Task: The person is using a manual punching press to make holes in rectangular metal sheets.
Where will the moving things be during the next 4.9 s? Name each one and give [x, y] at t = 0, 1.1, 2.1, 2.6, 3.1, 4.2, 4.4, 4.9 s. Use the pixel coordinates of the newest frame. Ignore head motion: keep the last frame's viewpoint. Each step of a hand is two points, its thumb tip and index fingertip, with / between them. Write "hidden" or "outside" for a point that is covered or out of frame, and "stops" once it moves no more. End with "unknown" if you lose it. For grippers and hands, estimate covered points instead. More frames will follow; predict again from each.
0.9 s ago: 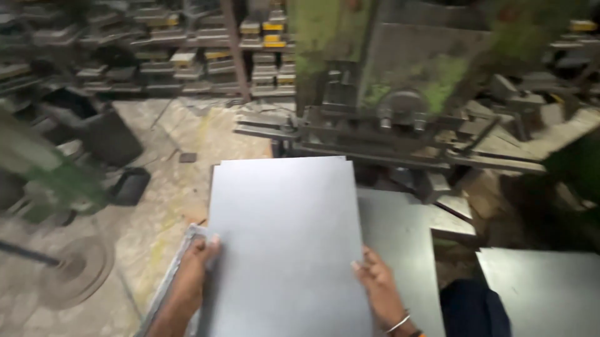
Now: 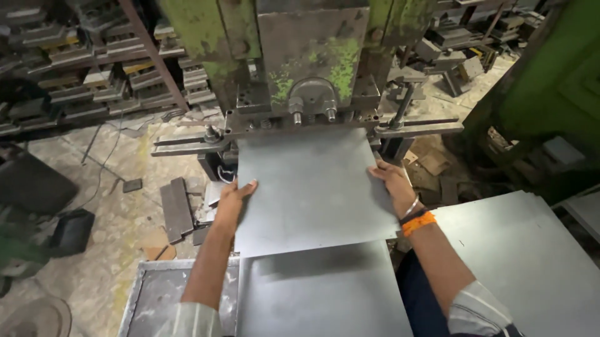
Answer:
rectangular metal sheet: [311, 190] [312, 192] [309, 188] [308, 189] [317, 275] [322, 269] [322, 273] [318, 276]
stack of metal sheets: [321, 304] [321, 304] [321, 304] [321, 304] hidden hidden hidden [321, 279]
left hand: [253, 184]/[248, 179] [254, 179]/[250, 176] [252, 178]/[249, 175] [252, 176]/[248, 171] [255, 282]/[243, 257] [277, 237]/[245, 220] [277, 247]/[241, 230] [262, 245]/[240, 238]
right hand: [370, 170]/[370, 162] [368, 169]/[369, 163] [364, 168]/[364, 162] [365, 165]/[365, 157] [381, 268]/[380, 246] [361, 233]/[383, 216] [359, 239]/[382, 220] [351, 230]/[376, 217]

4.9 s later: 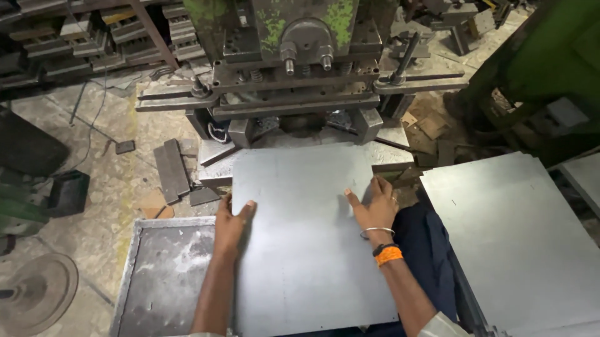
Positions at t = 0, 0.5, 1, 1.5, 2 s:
rectangular metal sheet: [309, 236] [296, 235] [268, 238] [270, 228] [367, 204]
stack of metal sheets: [311, 238] [299, 237] [273, 239] [275, 230] [372, 206]
left hand: [253, 205]/[231, 198] [232, 214]/[223, 211] [196, 228]/[186, 241] [189, 220]/[181, 234] [292, 175]/[282, 176]
right hand: [344, 193]/[370, 180] [322, 201]/[352, 176] [316, 192]/[334, 171] [325, 194]/[330, 197] [440, 171]/[437, 173]

